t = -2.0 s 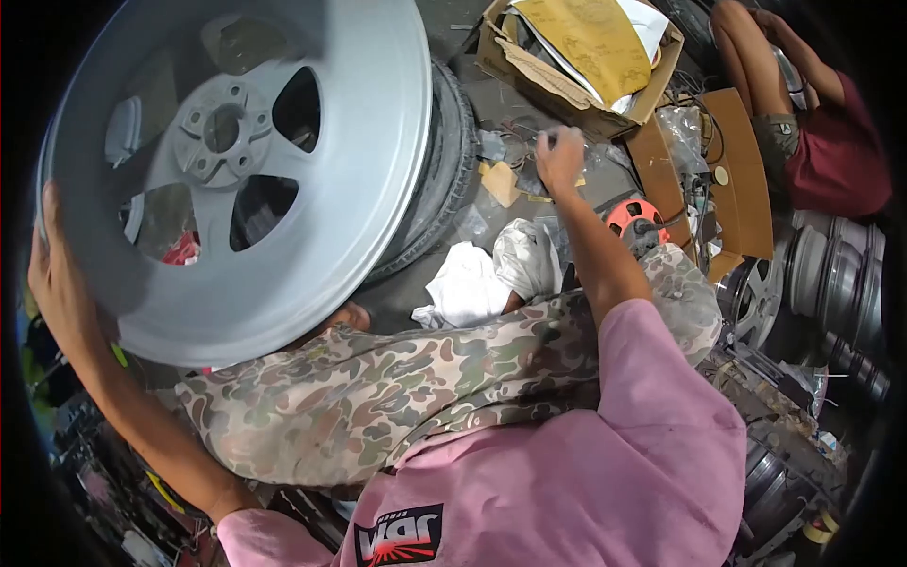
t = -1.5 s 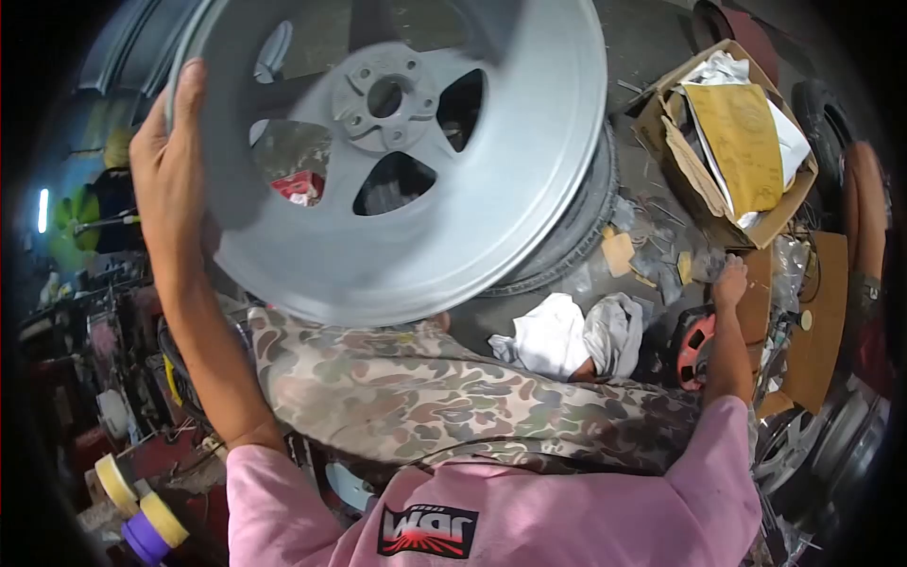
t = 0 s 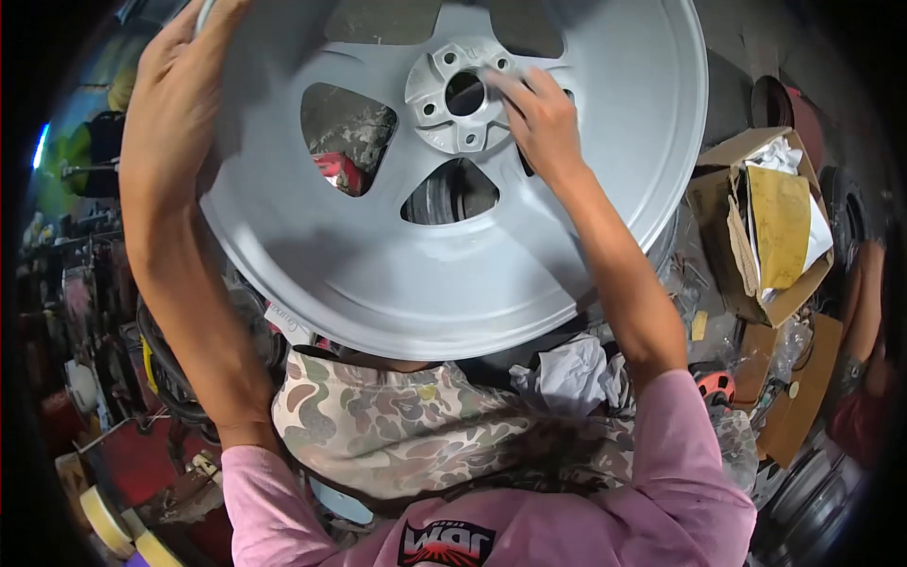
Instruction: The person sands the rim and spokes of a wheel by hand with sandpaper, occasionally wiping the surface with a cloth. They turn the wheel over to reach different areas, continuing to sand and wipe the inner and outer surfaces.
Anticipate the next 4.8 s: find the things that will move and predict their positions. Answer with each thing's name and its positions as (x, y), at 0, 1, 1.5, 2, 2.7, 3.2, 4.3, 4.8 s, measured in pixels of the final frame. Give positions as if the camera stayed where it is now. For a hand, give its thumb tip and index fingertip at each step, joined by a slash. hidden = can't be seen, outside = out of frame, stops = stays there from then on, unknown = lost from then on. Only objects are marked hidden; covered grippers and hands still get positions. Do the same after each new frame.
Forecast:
grey five-spoke wheel: (456, 120) (443, 133) (437, 132) (407, 142) (406, 150) (410, 150) (416, 151) (398, 157)
small grey sandpaper scrap: (490, 78) (499, 97) (435, 70) (455, 65) (454, 80) (464, 84) (445, 113) (418, 96)
right hand: (506, 96)/(488, 72) (510, 115)/(499, 92) (467, 75)/(461, 62) (475, 77)/(475, 67) (467, 94)/(467, 76) (475, 94)/(475, 74) (448, 127)/(440, 108) (432, 122)/(421, 104)

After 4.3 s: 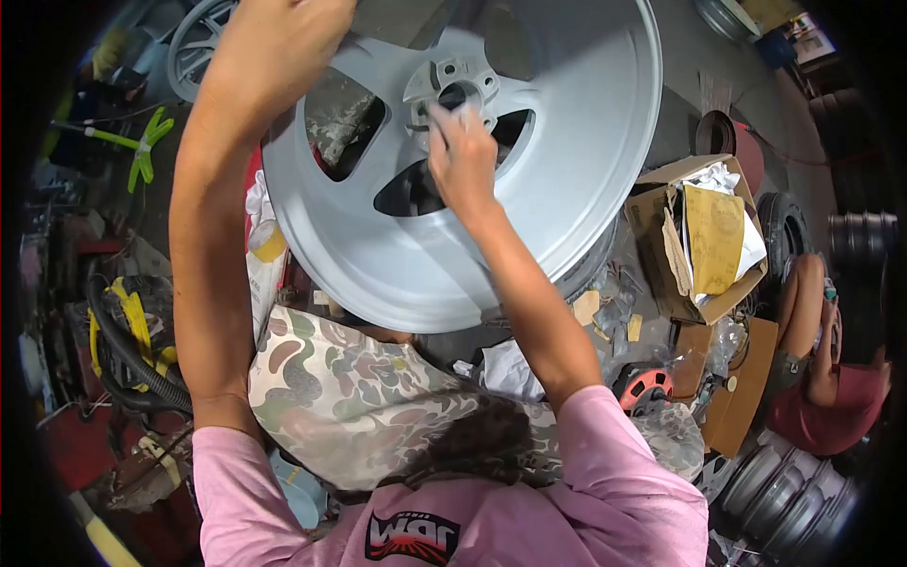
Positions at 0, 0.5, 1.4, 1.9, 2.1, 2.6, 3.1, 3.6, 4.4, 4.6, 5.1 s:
grey five-spoke wheel: (459, 119) (449, 120) (471, 132) (484, 145) (467, 144) (460, 124) (452, 122) (477, 160) stops
small grey sandpaper scrap: (437, 112) (419, 93) (549, 188) hidden hidden hidden hidden hidden hidden hidden hidden
tan-backed sandpaper piece: hidden hidden hidden hidden hidden hidden (585, 300) (473, 213) (384, 202) (362, 175) (379, 190)
right hand: (436, 125)/(434, 107) (426, 118)/(420, 100) (545, 194)/(560, 166) (351, 148)/(368, 113) (554, 168)/(549, 153) (579, 313)/(603, 300) (582, 313)/(596, 305) (487, 237)/(492, 210) (403, 226)/(387, 196) (390, 197)/(385, 166) (383, 216)/(376, 201)

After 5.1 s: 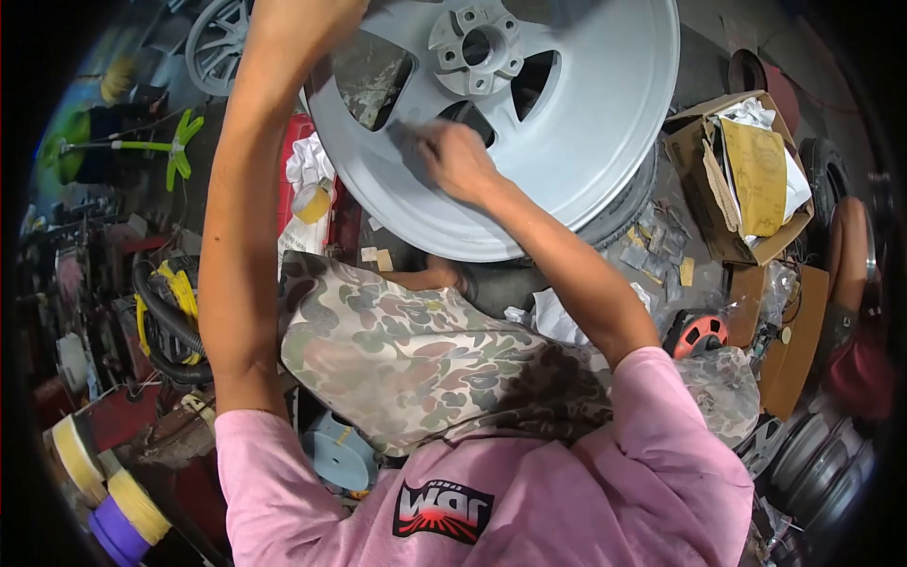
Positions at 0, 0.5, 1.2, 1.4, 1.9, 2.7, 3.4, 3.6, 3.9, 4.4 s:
grey five-spoke wheel: (485, 71) (487, 67) (503, 60) (498, 58) (494, 57) (494, 55) (490, 44) (496, 41) (494, 43) (493, 48)
tan-backed sandpaper piece: (408, 133) (393, 157) (390, 140) (388, 86) (368, 16) outside outside outside outside (496, 2)
right hand: (415, 157)/(407, 144) (405, 167)/(396, 155) (418, 154)/(389, 131) (424, 117)/(399, 84) (380, 53)/(383, 57) outside outside outside outside (490, 17)/(499, 7)

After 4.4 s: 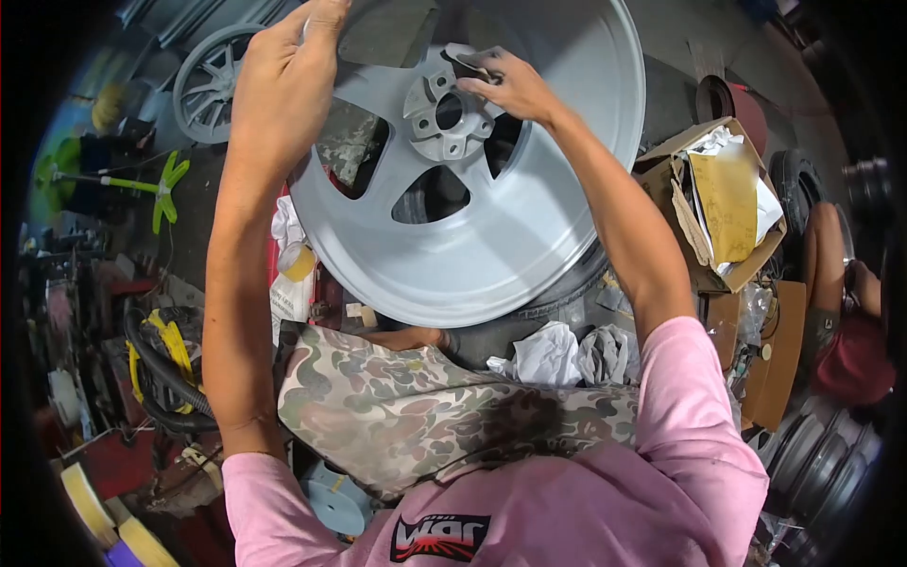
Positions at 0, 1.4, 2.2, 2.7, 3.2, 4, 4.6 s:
grey five-spoke wheel: (462, 130) (458, 125) (461, 125) (459, 125) (448, 133) (434, 148) (439, 152)
tan-backed sandpaper piece: (468, 62) (514, 81) (509, 108) (528, 109) (480, 186) (455, 208) (457, 229)
left hand: outside/(341, 2) (313, 1)/(315, 5) outside outside (312, 0)/(338, 5) outside outside
right hand: (461, 80)/(471, 66) (531, 67)/(515, 74) (514, 106)/(508, 112) (520, 126)/(520, 105) (490, 197)/(485, 175) (461, 217)/(456, 216) (469, 225)/(457, 221)

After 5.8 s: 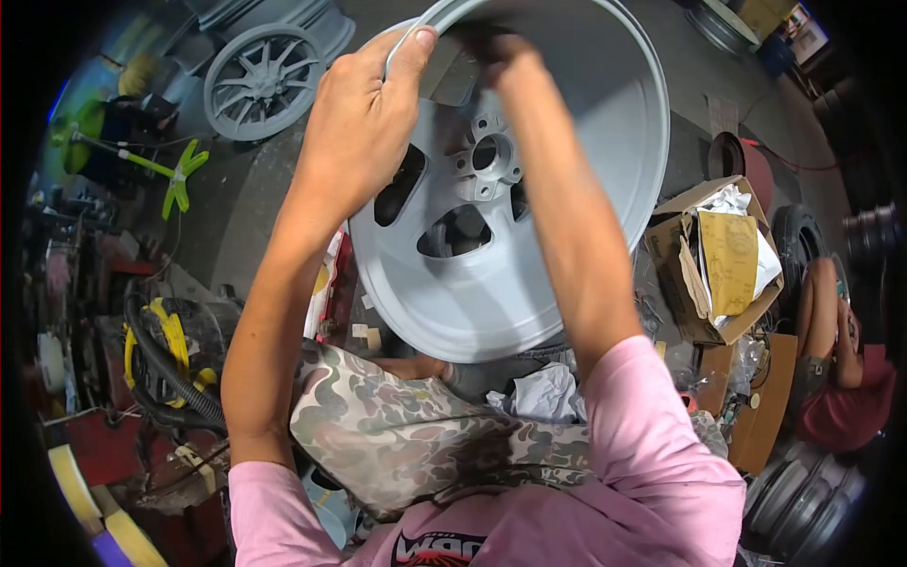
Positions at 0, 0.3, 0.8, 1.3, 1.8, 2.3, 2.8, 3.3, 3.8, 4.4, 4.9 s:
grey five-spoke wheel: (503, 167) (496, 167) (485, 186) (468, 194) (467, 190) (462, 203) (461, 201) (461, 199) (468, 192) (498, 182) (507, 208)
tan-backed sandpaper piece: (489, 40) (501, 41) (573, 107) (566, 111) (563, 97) (507, 251) (531, 234) (555, 218) (419, 257) (408, 288) (631, 105)
left hand: (426, 33)/(426, 38) (431, 32)/(422, 38) (440, 39)/(452, 53) (433, 35)/(446, 46) (427, 38)/(445, 48) (430, 46)/(443, 70) unknown
right hand: (458, 50)/(443, 61) (503, 65)/(492, 42) (568, 136)/(562, 120) (570, 144)/(565, 127) (578, 118)/(572, 107) (505, 248)/(515, 252) unknown

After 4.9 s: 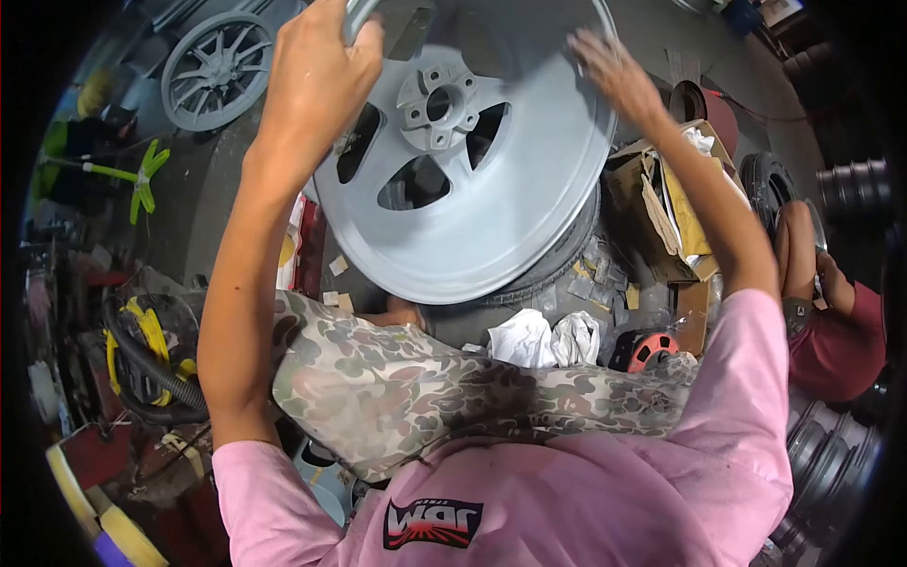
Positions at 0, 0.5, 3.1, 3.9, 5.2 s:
grey five-spoke wheel: (456, 125) (482, 163) (439, 96) (442, 91) (451, 100)
tan-backed sandpaper piece: (581, 50) (569, 141) hidden hidden hidden
off-white wiping cloth: (575, 339) (575, 339) (444, 187) (499, 143) (441, 136)
left hand: (378, 11)/outside (440, 23)/(439, 10) outside outside outside
right hand: (592, 84)/(573, 59) (600, 149)/(568, 137) (486, 187)/(490, 173) (516, 101)/(523, 94) (490, 83)/(467, 83)

